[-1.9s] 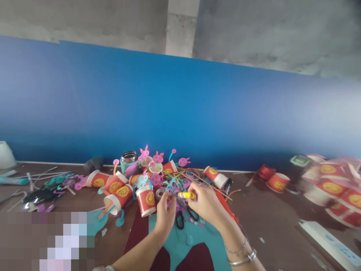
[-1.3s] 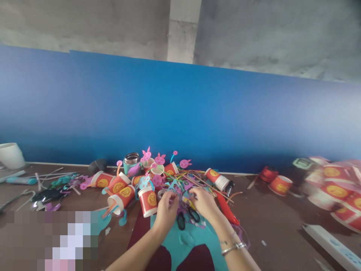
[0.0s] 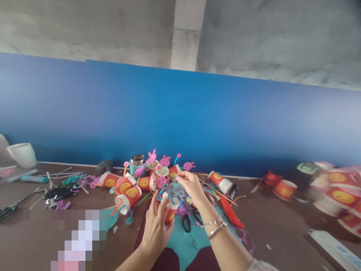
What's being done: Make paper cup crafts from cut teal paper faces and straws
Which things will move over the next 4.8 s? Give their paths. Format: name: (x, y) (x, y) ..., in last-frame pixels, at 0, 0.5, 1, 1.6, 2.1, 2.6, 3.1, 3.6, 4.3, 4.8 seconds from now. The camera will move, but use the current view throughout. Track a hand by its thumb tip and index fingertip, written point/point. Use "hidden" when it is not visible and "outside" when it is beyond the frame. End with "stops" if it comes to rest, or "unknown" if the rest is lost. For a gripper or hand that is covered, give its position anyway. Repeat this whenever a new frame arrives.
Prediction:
red paper cup with teal face and straw arms: (171, 209) (172, 209) (172, 209) (167, 207) (160, 199) (160, 202) stops
black-handled scissors: (191, 219) (191, 219) (191, 219) (191, 219) (191, 219) (190, 221) hidden hidden hidden (200, 217)
left hand: (167, 217)/(169, 200) (168, 217)/(169, 200) (168, 218)/(170, 201) (168, 213)/(164, 196) (165, 203)/(152, 187) (186, 244)/(185, 229) (183, 247)/(183, 218) (173, 240)/(183, 217) (182, 240)/(189, 231) (175, 232)/(182, 229)
right hand: (177, 177)/(176, 179) (178, 177)/(176, 178) (173, 184)/(172, 179) (183, 179)/(179, 173) (201, 234)/(196, 230) (190, 226)/(188, 219) (191, 228)/(190, 222) (190, 230)/(187, 223) (195, 227)/(190, 224) (185, 228)/(184, 227)

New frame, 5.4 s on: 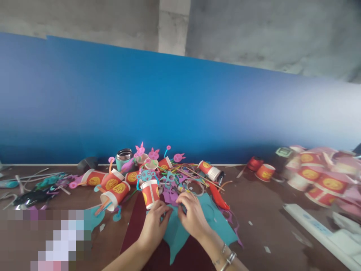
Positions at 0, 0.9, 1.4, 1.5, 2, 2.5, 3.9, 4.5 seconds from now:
yellow glue stick: (183, 190) (183, 198) (180, 209) stops
white marker pen: hidden hidden (189, 185) (185, 188) (178, 191) (177, 193) (174, 193) (180, 189)
small teal paper cutout: (172, 207) (174, 202) (173, 198) (174, 197) (177, 195) (176, 195) (172, 198) (171, 194)
left hand: (171, 209)/(174, 214) (176, 203)/(178, 205) (176, 201)/(176, 204) (177, 200)/(177, 199) (178, 204)/(181, 192) (179, 206)/(180, 192) (176, 200)/(176, 202) (172, 197)/(173, 198)
right hand: (182, 206)/(176, 205) (181, 197)/(181, 198) (192, 191)/(190, 191) (188, 191)/(187, 193) (183, 196)/(181, 196) (182, 196)/(180, 196) (181, 200)/(176, 201) (183, 194)/(181, 197)

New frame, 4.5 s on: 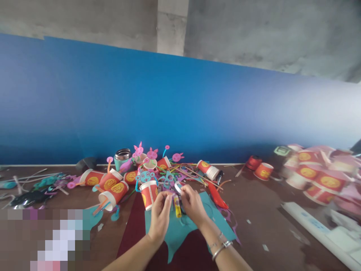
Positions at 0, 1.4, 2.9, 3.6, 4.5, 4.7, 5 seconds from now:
left hand: (171, 196)/(171, 198) (166, 194)/(167, 186) (170, 194)/(170, 196) (172, 197)/(173, 198) (171, 195)/(171, 198) stops
right hand: (181, 193)/(180, 196) (172, 202)/(174, 206) (176, 194)/(176, 199) (175, 197)/(172, 201) (182, 195)/(181, 200) (187, 192)/(188, 198) (181, 198)/(182, 202)

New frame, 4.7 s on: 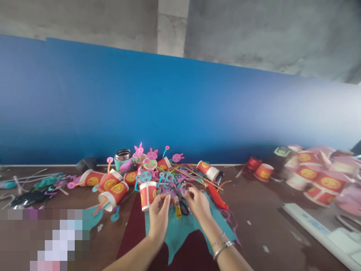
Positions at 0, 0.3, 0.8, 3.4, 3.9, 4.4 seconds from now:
red paper cup with teal face and straw arms: (148, 195) (148, 195) (148, 195) (164, 206) stops
yellow glue stick: (178, 209) (178, 209) (179, 200) (180, 196) stops
small teal paper cutout: (169, 194) (168, 194) (166, 195) (175, 175) stops
left hand: (171, 195)/(171, 197) (170, 195)/(170, 196) (166, 195)/(166, 200) (167, 212)/(153, 187) stops
right hand: (187, 193)/(188, 199) (181, 199)/(182, 203) (179, 202)/(181, 201) (176, 176)/(178, 177) (174, 180)/(178, 176) (176, 175)/(178, 172)

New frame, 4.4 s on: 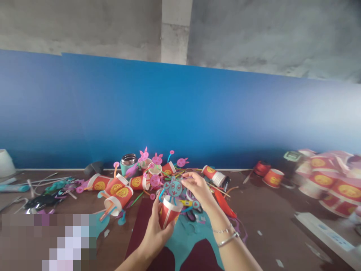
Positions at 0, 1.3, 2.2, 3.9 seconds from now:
right hand: (181, 181)/(183, 178) (177, 185)/(178, 188) (177, 187)/(179, 195) (168, 192)/(166, 190)

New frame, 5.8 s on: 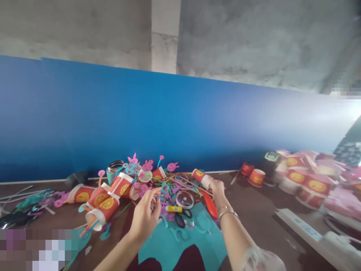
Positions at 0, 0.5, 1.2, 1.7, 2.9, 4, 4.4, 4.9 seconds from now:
plain red paper cup: (199, 176) (177, 184) (164, 189) (150, 197) (154, 217) (150, 214) stops
stack of plain red paper cups: (207, 181) (186, 184) (207, 173) stops
left hand: (157, 199)/(161, 190) (175, 196)/(176, 173) (169, 196)/(160, 181) (160, 199)/(149, 193) (158, 213)/(158, 203) (150, 210)/(153, 210) (148, 209)/(155, 210) (156, 213)/(151, 203)
right hand: (205, 175)/(204, 177) (185, 188)/(185, 186) (182, 186)/(183, 193) (180, 198)/(179, 205) (167, 211)/(166, 210) (185, 200)/(181, 199) (177, 207)/(175, 204) (175, 206)/(172, 202)

